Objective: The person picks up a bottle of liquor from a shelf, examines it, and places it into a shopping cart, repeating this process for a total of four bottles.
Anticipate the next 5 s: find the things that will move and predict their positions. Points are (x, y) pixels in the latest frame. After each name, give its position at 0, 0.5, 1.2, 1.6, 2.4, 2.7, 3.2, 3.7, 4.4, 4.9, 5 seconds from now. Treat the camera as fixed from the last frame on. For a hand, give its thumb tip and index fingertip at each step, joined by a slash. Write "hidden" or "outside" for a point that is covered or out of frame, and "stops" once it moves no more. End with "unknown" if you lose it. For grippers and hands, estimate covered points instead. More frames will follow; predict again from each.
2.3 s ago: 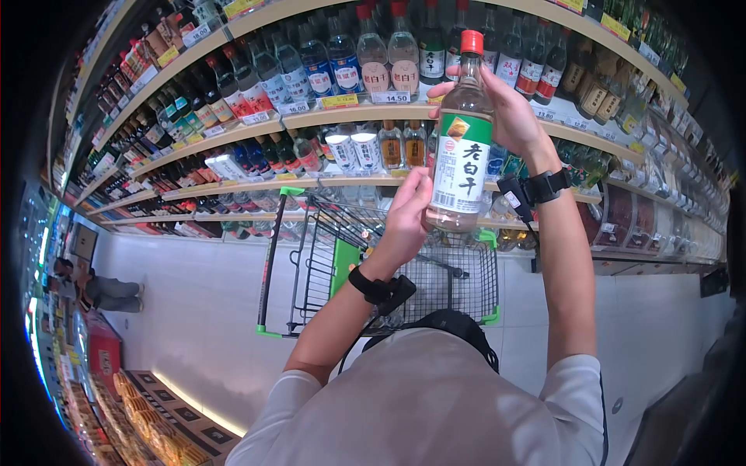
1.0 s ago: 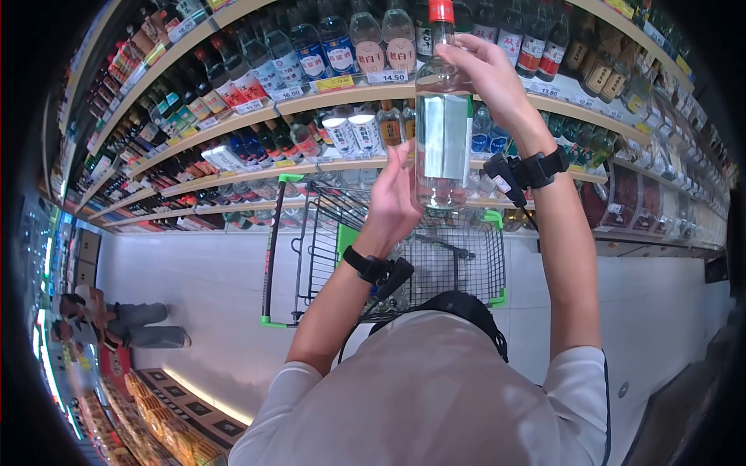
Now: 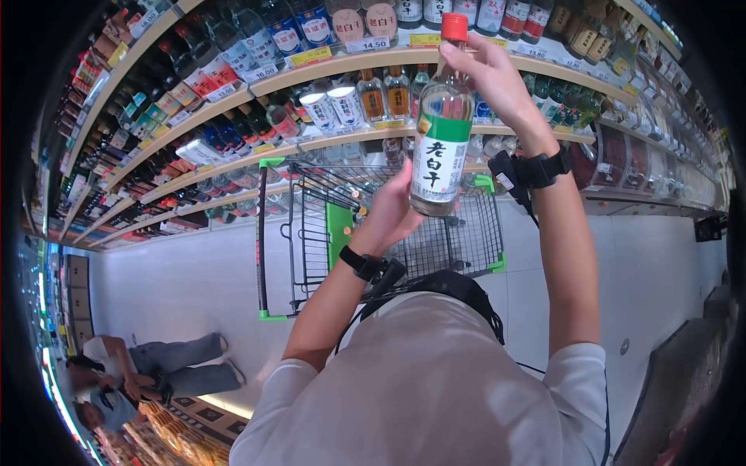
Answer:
red-capped liquor bottle with green and white label: (443, 128) (437, 207) (417, 232) (404, 230) (389, 228) (383, 223) stops
left hand: (405, 155)/(445, 157) (351, 235)/(358, 236) (330, 249)/(334, 251) (329, 250)/(332, 252) (323, 251)/(326, 252) (323, 246)/(327, 246) (328, 268)/(331, 269) (342, 310)/(347, 304) (351, 307)/(345, 305) (344, 308)/(340, 306) (340, 308)/(337, 306)
right hand: (441, 49)/(439, 46) (432, 185)/(443, 169) (416, 224)/(421, 217) (406, 219)/(408, 215) (390, 219)/(392, 215) (406, 224)/(408, 217) (440, 258)/(446, 262) (467, 277)/(472, 274) (466, 280)/(472, 276) (460, 281)/(466, 278) (458, 285)/(465, 282)

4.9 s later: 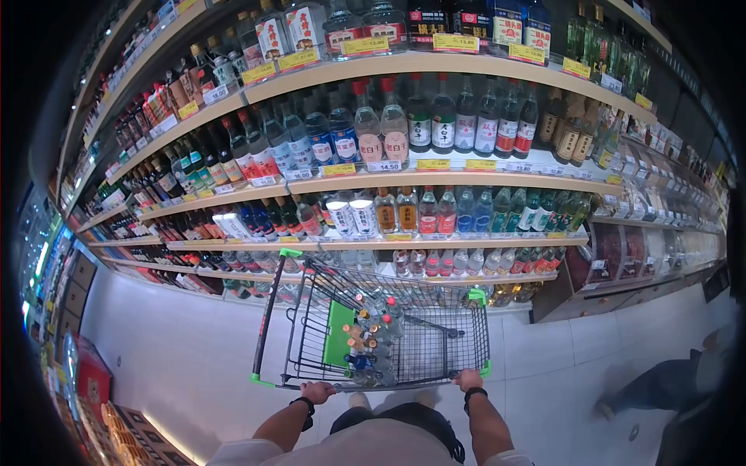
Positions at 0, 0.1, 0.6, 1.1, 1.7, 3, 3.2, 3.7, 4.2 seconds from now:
red-capped liquor bottle with pink oval label: (394, 128) (394, 128) (394, 128) (394, 128) (394, 128) (393, 135) (395, 132) (381, 118) (349, 255)
wire shopping cart with green trim: (378, 326) (375, 326) (362, 327) (353, 327) (345, 332) (339, 327) stops
left hand: (336, 392)/(332, 391) (332, 392)/(330, 390) (315, 389)/(315, 387) (303, 386)/(305, 386) (305, 378)/(302, 372) (316, 313)/(316, 310) (315, 315)/(317, 313) (308, 305)/(309, 299) (320, 277)/(337, 274)
right hand: (451, 382)/(457, 379) (448, 385)/(455, 383) (436, 391)/(443, 384) (418, 396)/(426, 384) (432, 293)/(432, 293) (383, 109)/(399, 105) (385, 111)/(402, 104) (369, 108)/(383, 90) (337, 231)/(349, 219)

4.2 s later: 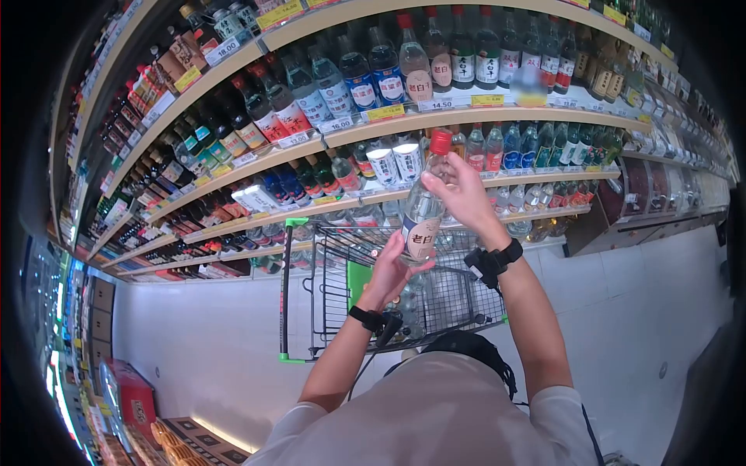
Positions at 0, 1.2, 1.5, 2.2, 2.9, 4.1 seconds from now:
red-capped liquor bottle with pink oval label: (425, 204) (361, 172) (371, 163) (377, 150) (347, 180) (313, 204)
left hand: (400, 234)/(414, 227) (377, 247)/(348, 218) (389, 248)/(357, 215) (330, 209)/(369, 182) (326, 223)/(385, 207) (363, 248)/(318, 208)
right hand: (424, 177)/(429, 162) (360, 100)/(339, 115) (371, 92)/(356, 106) (335, 88)/(360, 72) (317, 118)/(330, 93) (264, 201)/(280, 150)

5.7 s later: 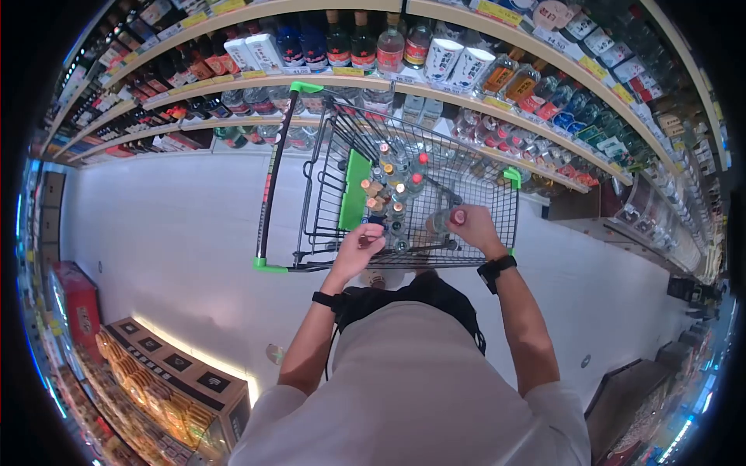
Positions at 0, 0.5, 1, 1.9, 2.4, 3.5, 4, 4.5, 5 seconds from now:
red-capped liquor bottle with pink oval label: (445, 223) (427, 216) (415, 207) stops
left hand: (384, 241)/(382, 231) (372, 246)/(370, 241) (387, 242)/(387, 238) (363, 244)/(363, 237) (362, 249)/(363, 244) (495, 246)/(494, 239) (511, 244)/(508, 234) (503, 228)/(501, 219) (454, 196)/(454, 189)
right hand: (450, 223)/(455, 217) (428, 212)/(429, 207) (419, 204)/(418, 198) (430, 219)/(428, 209) (452, 263)/(455, 260) (503, 264)/(500, 264) (507, 249)/(503, 248) (529, 166)/(527, 175) (578, 6)/(592, 6)

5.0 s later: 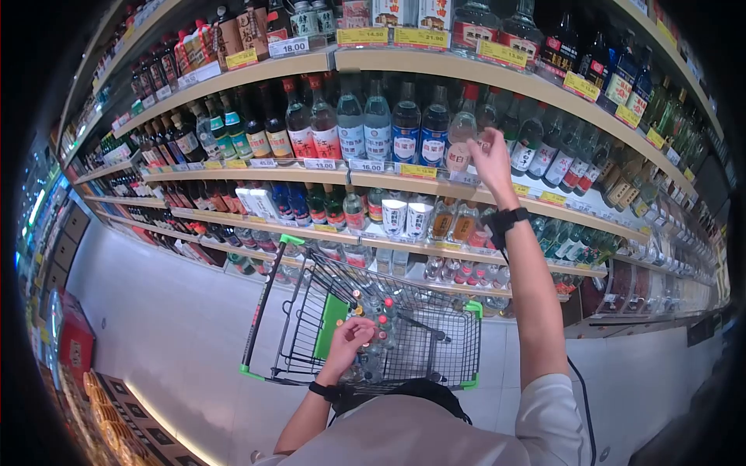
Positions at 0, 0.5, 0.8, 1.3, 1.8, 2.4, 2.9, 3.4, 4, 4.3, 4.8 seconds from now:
red-capped liquor bottle with pink oval label: (462, 134) (463, 138) (480, 137) (508, 206) (495, 256) (499, 257) (498, 276) (477, 284) (402, 303) (354, 309) (330, 318)
left hand: (371, 331)/(373, 326) (364, 331)/(366, 325) (378, 324)/(380, 317) (440, 279)/(429, 256) (500, 313)/(483, 278) (492, 298)/(479, 270) (474, 286)/(510, 288) (449, 297)/(480, 295) (378, 319)/(409, 318) (320, 317)/(367, 323) (343, 365)/(319, 319)
right hand: (470, 140)/(488, 129) (459, 115)/(477, 111) (479, 123)/(493, 113) (520, 184)/(521, 165) (520, 214)/(507, 214) (514, 219)/(510, 202) (524, 234)/(508, 214) (496, 236)/(482, 228) (414, 252)/(412, 250) (372, 257)/(367, 252) (337, 275)/(342, 262)

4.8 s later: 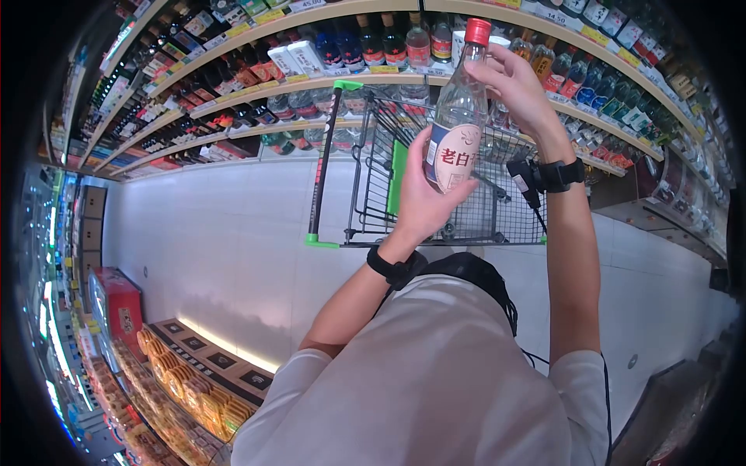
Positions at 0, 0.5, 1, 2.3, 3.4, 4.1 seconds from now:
red-capped liquor bottle with pink oval label: (459, 119) (476, 141) (490, 187) (460, 209) stops
left hand: (475, 185)/(432, 132) (476, 208)/(449, 147) (415, 198)/(413, 184) (426, 199)/(424, 196) (399, 193)/(400, 187) (432, 157)/(429, 151)
right hand: (468, 61)/(463, 56) (490, 81)/(488, 79) (490, 171)/(495, 164) (460, 210)/(461, 206) (486, 198)/(479, 190) (506, 146)/(504, 144)

